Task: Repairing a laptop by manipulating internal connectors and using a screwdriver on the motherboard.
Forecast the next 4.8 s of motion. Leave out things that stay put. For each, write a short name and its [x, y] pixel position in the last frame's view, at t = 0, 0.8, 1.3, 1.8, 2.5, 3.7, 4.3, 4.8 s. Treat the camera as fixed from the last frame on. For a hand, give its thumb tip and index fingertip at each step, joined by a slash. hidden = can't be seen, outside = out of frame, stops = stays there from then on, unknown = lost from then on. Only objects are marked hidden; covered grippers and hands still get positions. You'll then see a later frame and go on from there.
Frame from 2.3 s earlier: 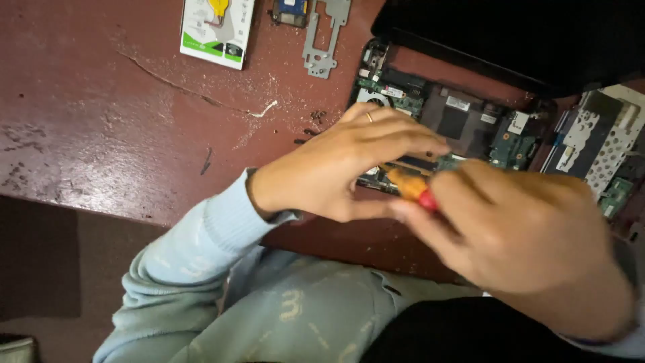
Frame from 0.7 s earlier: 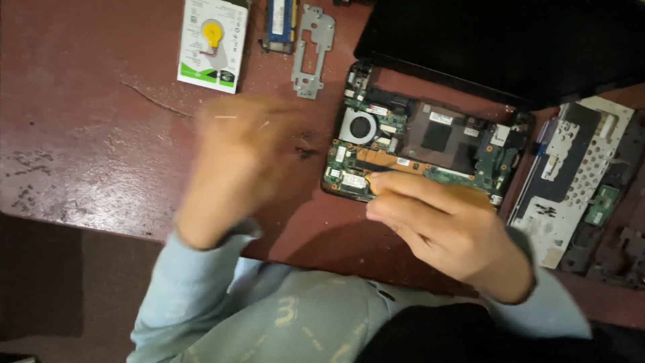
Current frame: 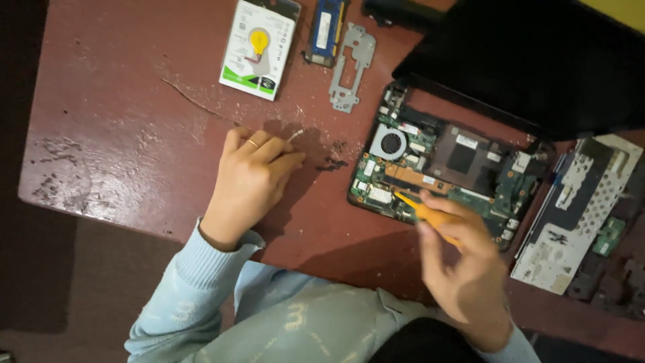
orange screwdriver with red cap: [431, 216] [576, 204] outside outside outside [452, 210] [402, 215] [420, 223]
left hand: [294, 154]/[303, 158] [444, 157]/[434, 139] [513, 205]/[504, 179] [505, 190]/[492, 171] [519, 199]/[513, 191] [374, 162]/[371, 160] [370, 169]/[372, 154] [403, 208]/[413, 221]
right hand: [421, 230]/[423, 228] [580, 205]/[641, 219] outside outside [636, 288]/outside [436, 216]/[478, 219] [407, 236]/[402, 216] [441, 236]/[417, 221]

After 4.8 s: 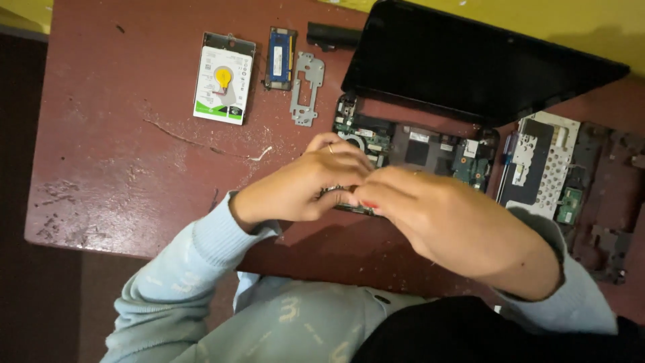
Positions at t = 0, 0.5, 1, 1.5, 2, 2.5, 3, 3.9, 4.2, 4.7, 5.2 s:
orange screwdriver with red cap: [365, 202] [366, 201] [363, 194] [374, 186] [368, 191] [362, 196] [357, 200] [523, 186] [496, 184] [485, 164] [485, 164]
left hand: [354, 194]/[363, 203] [360, 206]/[388, 168] [352, 234]/[385, 173] [371, 215]/[384, 193] [359, 187]/[369, 199] [357, 189]/[356, 188] [336, 213]/[339, 174] [331, 207]/[324, 208] [334, 218]/[327, 202] [336, 178]/[333, 161] [329, 179]/[328, 164]
right hand: [385, 211]/[361, 200] [370, 217]/[370, 189] [354, 203]/[372, 181] [364, 191]/[386, 186] [388, 205]/[357, 201] [338, 212]/[359, 164] [363, 205]/[347, 191] [512, 178]/[539, 154] [493, 174]/[512, 153] [394, 200]/[357, 190] [369, 192]/[361, 190]

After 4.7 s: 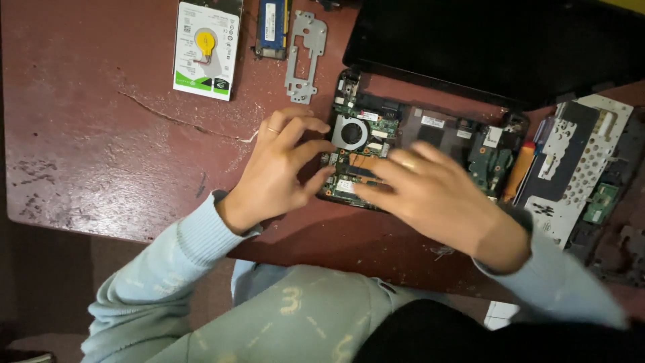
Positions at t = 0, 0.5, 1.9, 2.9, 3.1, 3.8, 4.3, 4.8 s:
left hand: [335, 167]/[332, 148] [327, 169]/[326, 152] [334, 200]/[343, 184] [326, 197]/[337, 184] [322, 199]/[332, 185] [316, 208]/[323, 187] [320, 199]/[329, 187] [321, 201]/[330, 187]
right hand: [399, 195]/[358, 184] [373, 182]/[364, 179] [359, 180]/[360, 176] [355, 178]/[362, 173] [358, 177]/[362, 174] [355, 162]/[364, 178] [336, 166]/[341, 168] [350, 174]/[354, 173]

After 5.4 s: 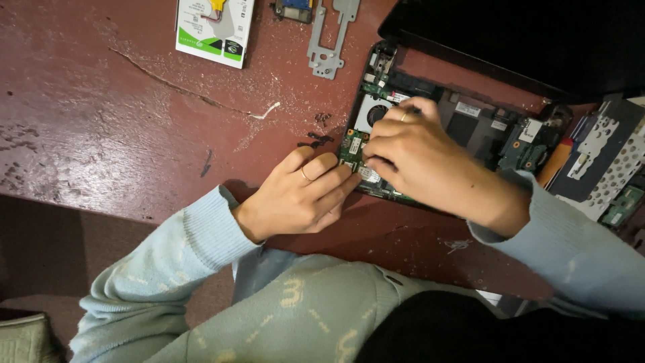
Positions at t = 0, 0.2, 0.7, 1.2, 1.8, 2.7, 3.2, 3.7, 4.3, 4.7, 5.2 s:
yellow coin cell battery: [218, 3] [218, 3] [218, 3] [218, 3] [218, 3] [218, 3] outside outside [522, 222] [563, 199] [540, 169]
left hand: [345, 196]/[358, 175] [346, 197]/[359, 176] [348, 195]/[354, 174] [348, 194]/[343, 185] [379, 204]/[402, 157] [220, 47]/outside [220, 15]/outside [222, 4]/outside [563, 265]/[553, 248] [552, 201]/[555, 193] [516, 174]/[525, 157]
right hand: [367, 167]/[371, 167] [368, 163]/[375, 167] [371, 161]/[374, 167] [375, 162]/[373, 156] [483, 164]/[496, 135] [412, 215]/[431, 196] unknown

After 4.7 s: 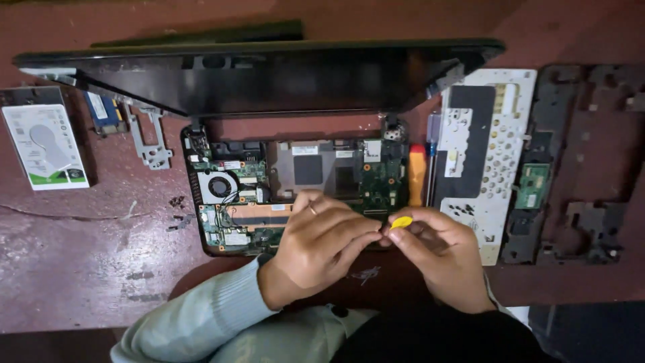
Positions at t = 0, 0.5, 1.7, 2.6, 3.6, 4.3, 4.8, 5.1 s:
yellow coin cell battery: [401, 223] [386, 191] [369, 202] [374, 176] [373, 181] [369, 182] [376, 186] [376, 186]
left hand: [378, 233]/[375, 225] [361, 205]/[357, 189] [359, 202]/[357, 197] [357, 209]/[355, 197] [356, 206]/[357, 195] [358, 208]/[358, 199] [357, 210]/[352, 201] [307, 264]/[317, 248]
right hand: [393, 234]/[387, 221] [380, 211]/[405, 169] [376, 212]/[386, 180] [391, 194]/[387, 192] [373, 202]/[374, 198] [371, 204]/[373, 199] [372, 208]/[375, 186] [354, 214]/[350, 195]

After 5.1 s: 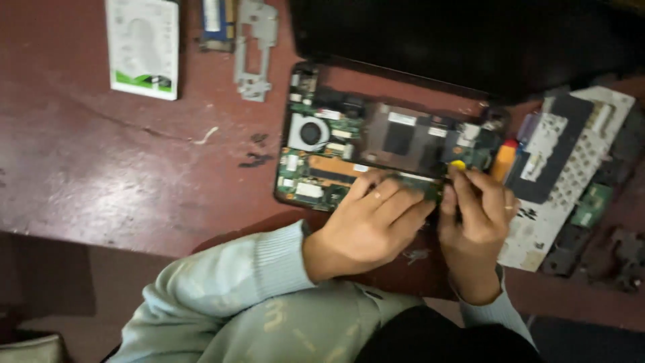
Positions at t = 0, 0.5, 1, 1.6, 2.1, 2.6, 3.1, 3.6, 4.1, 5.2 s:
left hand: [425, 217]/[428, 207] [210, 152]/[209, 145] [237, 157]/[234, 148] [234, 142]/[228, 152] [366, 233]/[365, 238] [422, 228]/[417, 230] [426, 222]/[424, 224] [415, 224]/[412, 228] [413, 224]/[406, 233] [414, 230]/[415, 228]
right hand: [449, 187]/[449, 168] [456, 192]/[456, 184] [464, 193]/[465, 186] [471, 202]/[474, 191] [398, 261]/[401, 245] [442, 239]/[438, 241] [446, 229]/[440, 228] [441, 233]/[441, 224] [426, 226]/[434, 223] [509, 178]/[502, 176]

